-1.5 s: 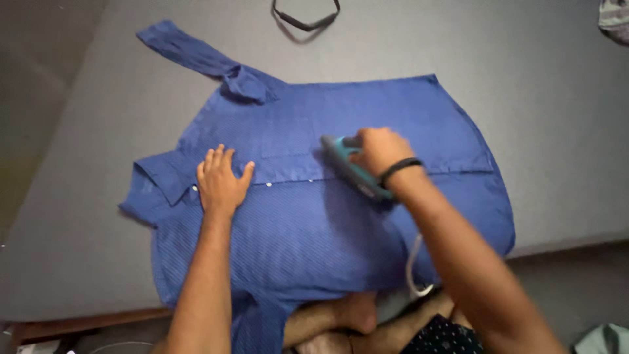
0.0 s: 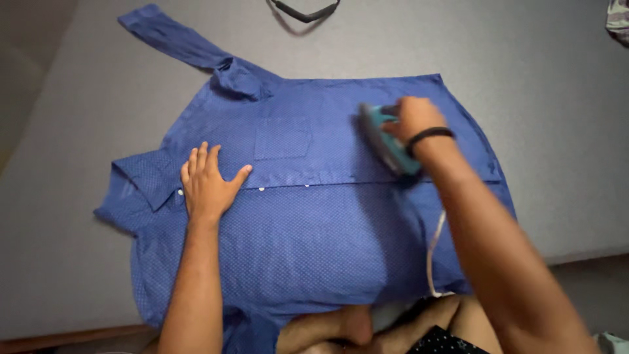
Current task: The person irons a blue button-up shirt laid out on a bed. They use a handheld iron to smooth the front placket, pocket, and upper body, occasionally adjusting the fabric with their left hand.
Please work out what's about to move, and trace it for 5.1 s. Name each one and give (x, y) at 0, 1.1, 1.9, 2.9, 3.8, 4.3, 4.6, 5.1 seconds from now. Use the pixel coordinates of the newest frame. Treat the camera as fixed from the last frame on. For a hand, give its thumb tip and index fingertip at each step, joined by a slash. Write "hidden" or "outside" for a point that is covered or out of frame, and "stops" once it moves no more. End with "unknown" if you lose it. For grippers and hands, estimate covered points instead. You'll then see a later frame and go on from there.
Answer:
teal and grey clothes iron: (389, 140) (452, 120) (347, 141) (444, 115) (347, 180) (413, 167) (421, 169) (493, 172)
right hand: (387, 129)/(394, 112) (454, 103)/(465, 93) (343, 129)/(344, 116) (445, 101)/(454, 85) (342, 163)/(342, 150) (408, 149)/(418, 136) (419, 150)/(424, 141) (487, 156)/(496, 142)

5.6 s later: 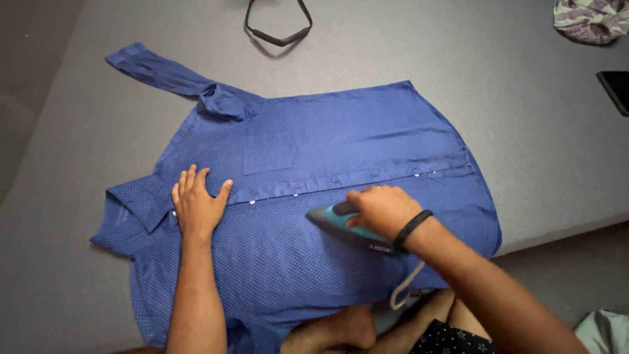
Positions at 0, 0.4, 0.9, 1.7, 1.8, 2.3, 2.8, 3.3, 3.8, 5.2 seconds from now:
teal and grey clothes iron: (354, 226) (430, 214) (511, 196) (423, 122) (427, 120) (425, 120) (424, 117) (400, 112) (416, 106) (384, 130)
right hand: (350, 224)/(355, 206) (427, 209)/(434, 194) (505, 182)/(517, 169) (417, 107)/(430, 100) (423, 105)/(439, 97) (420, 106)/(436, 98) (418, 103)/(435, 94) (393, 99)/(410, 91) (409, 92)/(427, 84) (383, 128)/(381, 113)

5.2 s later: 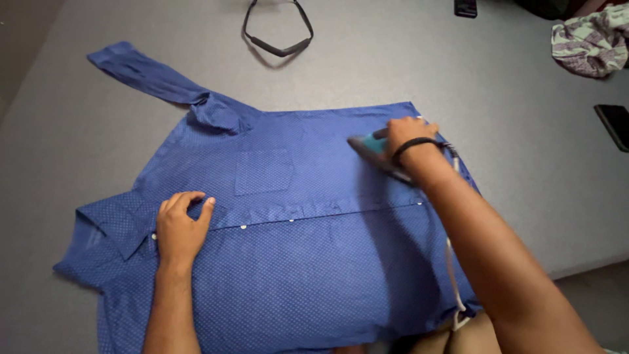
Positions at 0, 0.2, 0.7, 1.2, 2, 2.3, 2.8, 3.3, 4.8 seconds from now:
teal and grey clothes iron: (383, 153) (404, 150) (419, 142) (390, 226) (486, 242) (490, 246) (488, 247) (500, 230) (462, 194)
left hand: (210, 201)/(201, 196) (208, 200)/(202, 198) (211, 200)/(204, 203) (213, 201)/(205, 204) (212, 195)/(203, 199) (221, 197)/(208, 194) (426, 211)/(415, 178) (431, 218)/(430, 196) (220, 191)/(187, 180)
right hand: (382, 152)/(380, 136) (410, 154)/(404, 130) (418, 143)/(427, 122) (391, 222)/(397, 198) (483, 235)/(499, 221) (486, 235)/(510, 228) (486, 236)/(514, 231) (509, 214)/(519, 192) (460, 185)/(476, 172)

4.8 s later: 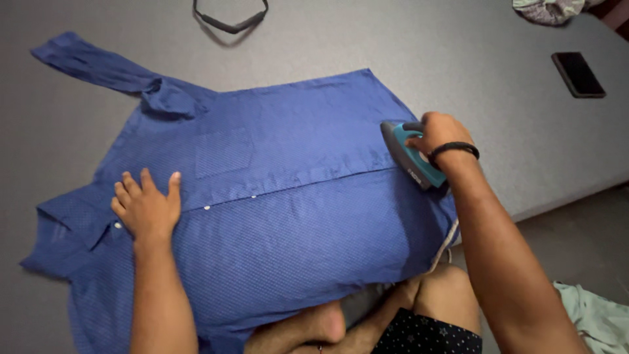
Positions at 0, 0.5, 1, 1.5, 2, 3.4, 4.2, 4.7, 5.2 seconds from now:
teal and grey clothes iron: (413, 153) (368, 130) (378, 119) (381, 115) (353, 126) (332, 139) (363, 103) (284, 154) (309, 141)
left hand: (177, 174)/(141, 167) (182, 180)/(139, 171) (184, 180)/(141, 171) (182, 178)/(140, 170) (186, 180)/(138, 171) (197, 179)/(139, 168) (199, 180)/(140, 167) (191, 171)/(144, 165) (202, 179)/(141, 168)
right hand: (410, 145)/(424, 132) (364, 127)/(375, 110) (371, 108)/(383, 96) (372, 107)/(391, 94) (347, 121)/(360, 107) (328, 135)/(331, 118) (356, 92)/(370, 78) (282, 159)/(283, 134) (309, 151)/(299, 131)

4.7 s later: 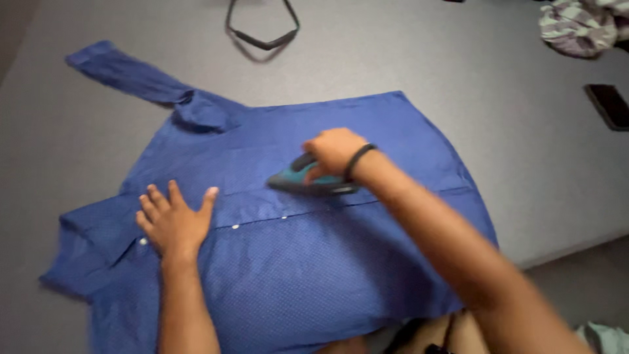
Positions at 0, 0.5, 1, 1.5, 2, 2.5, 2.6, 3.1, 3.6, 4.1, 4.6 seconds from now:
teal and grey clothes iron: (311, 177) (337, 165) (390, 143) (407, 141) (406, 134) (418, 182) (424, 183) (432, 181) (361, 208) (419, 192) (372, 173)
left hand: (214, 189)/(167, 180) (224, 197)/(164, 183) (224, 199)/(164, 185) (220, 198)/(166, 180) (486, 287)/(473, 250) outside/(465, 350) (398, 271)/(375, 242) (243, 207)/(213, 187) stops
right hand: (309, 182)/(311, 156) (338, 175)/(327, 153) (382, 142)/(392, 123) (398, 136)/(415, 120) (403, 127)/(412, 113) (414, 171)/(429, 163) (419, 170)/(434, 163) (427, 169)/(444, 162) (356, 194)/(370, 180) (416, 182)/(429, 174) (370, 163)/(377, 150)

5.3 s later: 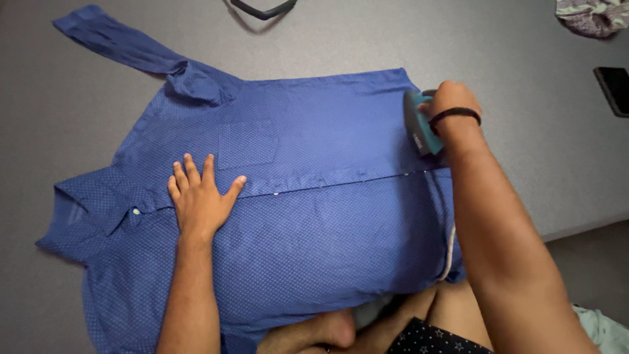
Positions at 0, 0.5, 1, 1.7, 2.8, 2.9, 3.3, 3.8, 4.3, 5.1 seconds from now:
teal and grey clothes iron: (424, 124) (364, 121) (410, 102) (315, 158) (329, 131) (335, 126) (409, 106) (322, 150) (308, 161) (426, 137)
left hand: (242, 179)/(206, 155) (241, 179)/(205, 153) (242, 178)/(205, 153) (231, 176)/(202, 155) (236, 175)/(204, 153) (235, 175)/(203, 153) (236, 175)/(204, 154) (226, 173)/(203, 155) (229, 175)/(202, 155) (242, 177)/(201, 154)
right hand: (421, 109)/(438, 101) (362, 107)/(372, 94) (409, 89)/(425, 81) (312, 160)/(315, 140) (322, 121)/(330, 104) (327, 115)/(340, 101) (404, 90)/(424, 81) (320, 150)/(314, 128) (304, 162)/(307, 141) (420, 129)/(430, 112)

